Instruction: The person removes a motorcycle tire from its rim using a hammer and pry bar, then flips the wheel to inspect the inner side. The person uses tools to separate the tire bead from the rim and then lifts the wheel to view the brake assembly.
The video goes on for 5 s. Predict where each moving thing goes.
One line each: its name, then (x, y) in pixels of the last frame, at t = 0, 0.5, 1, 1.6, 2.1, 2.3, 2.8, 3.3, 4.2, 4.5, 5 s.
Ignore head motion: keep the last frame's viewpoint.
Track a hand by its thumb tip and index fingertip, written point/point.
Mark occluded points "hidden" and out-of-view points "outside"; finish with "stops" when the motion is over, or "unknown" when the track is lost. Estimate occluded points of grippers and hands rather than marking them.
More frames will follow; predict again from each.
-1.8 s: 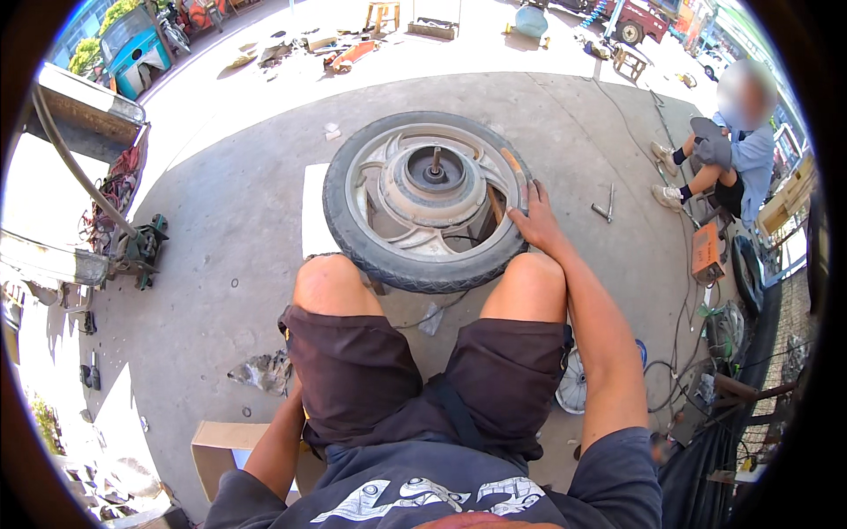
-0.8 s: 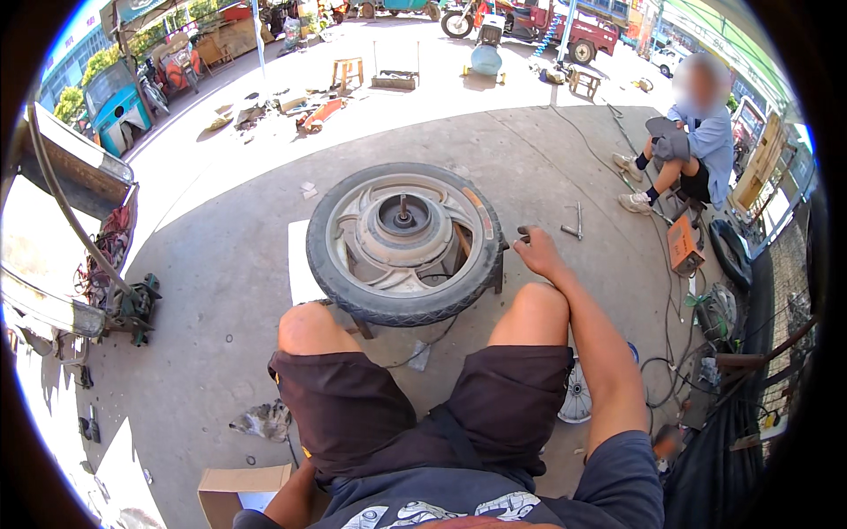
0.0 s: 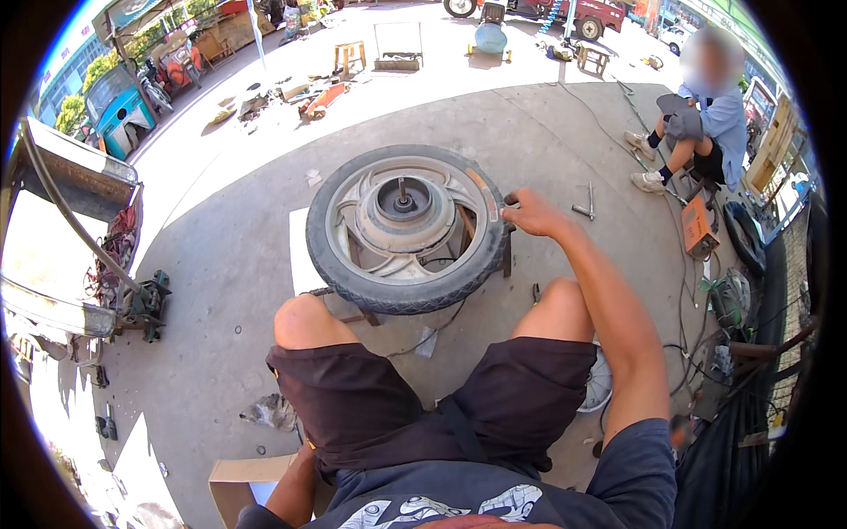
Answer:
motorcycle wheel with tire and hub motor: (406, 225) (406, 225) (408, 229) (409, 230) (412, 231) (414, 243) (421, 266) (419, 265) (405, 184) (397, 170) (397, 162)
left hand: (333, 411)/(335, 415) (250, 254)/(252, 260) (320, 209)/(308, 233) (330, 214)/(314, 234) (324, 217)/(312, 235) (317, 227)/(313, 243) (297, 248)/(304, 259) (299, 255)/(307, 269) (274, 213)/(293, 226) (269, 203)/(296, 215) (262, 192)/(285, 184)
right hand: (503, 213)/(509, 205) (504, 210)/(513, 221) (487, 196)/(504, 214) (475, 210)/(501, 214) (488, 208)/(510, 212) (500, 216)/(521, 219) (526, 218)/(540, 235) (531, 202)/(535, 224) (514, 114)/(518, 136) (507, 94)/(509, 113) (533, 123)/(526, 140)

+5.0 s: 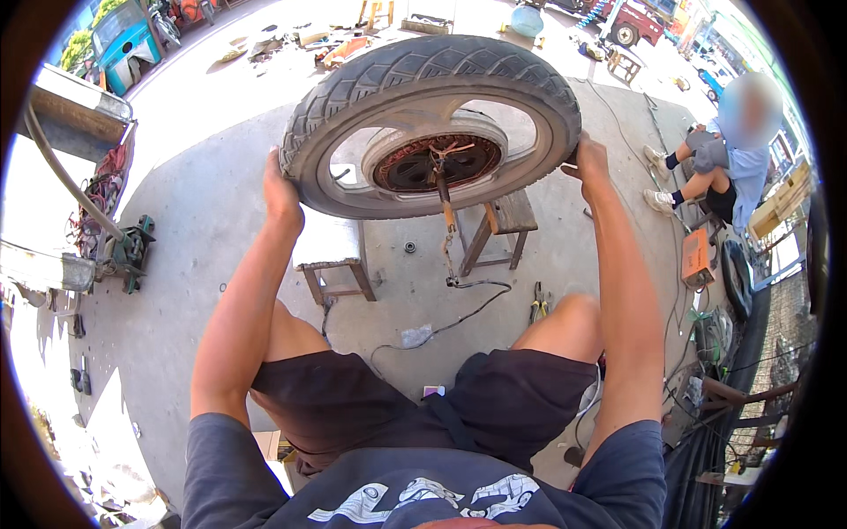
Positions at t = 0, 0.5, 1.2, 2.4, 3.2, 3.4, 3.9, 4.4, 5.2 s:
motorcycle wheel with tire and hub motor: (431, 138) (430, 134) (428, 143) (425, 200) (422, 202) stops
left hand: (272, 148)/(299, 141) (267, 141)/(294, 130) (265, 136)/(294, 139) (320, 154)/(328, 173) (325, 165)/(314, 182) (325, 166)/(311, 182) (328, 158)/(319, 170) (322, 169)/(315, 173) (332, 175)/(304, 189)
right hand: (579, 127)/(565, 141) (555, 143)/(542, 133) (566, 149)/(535, 147) (502, 190)/(518, 195) (500, 191)/(517, 197) (499, 194)/(521, 194) (502, 194)/(528, 194) (501, 196)/(526, 195) (496, 194)/(521, 202)

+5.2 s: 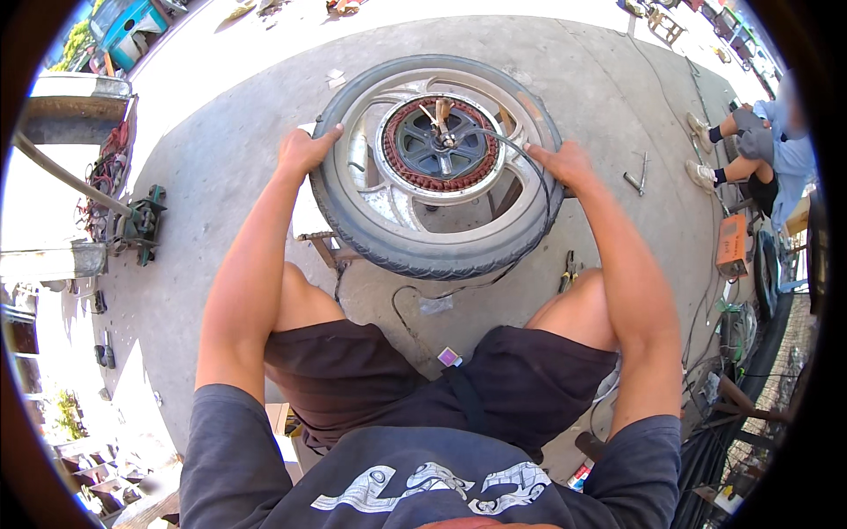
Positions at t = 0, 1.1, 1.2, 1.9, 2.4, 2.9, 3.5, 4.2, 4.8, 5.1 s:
motorcycle wheel with tire and hub motor: (437, 161) (435, 97) (435, 84) (444, 75) (441, 70) stops
left hand: (338, 128)/(309, 144) (317, 93)/(281, 106) (313, 87)/(273, 99) (329, 113)/(280, 106) (322, 94)/(284, 80) (309, 94)/(289, 83) (316, 92)/(294, 81) (322, 94)/(293, 80) stops
right hand: (528, 149)/(556, 160) (562, 92)/(584, 106) (565, 87)/(586, 98) (565, 98)/(586, 93) (554, 91)/(583, 90) (551, 90)/(575, 93) (551, 94)/(564, 96) (550, 96)/(565, 96) unknown

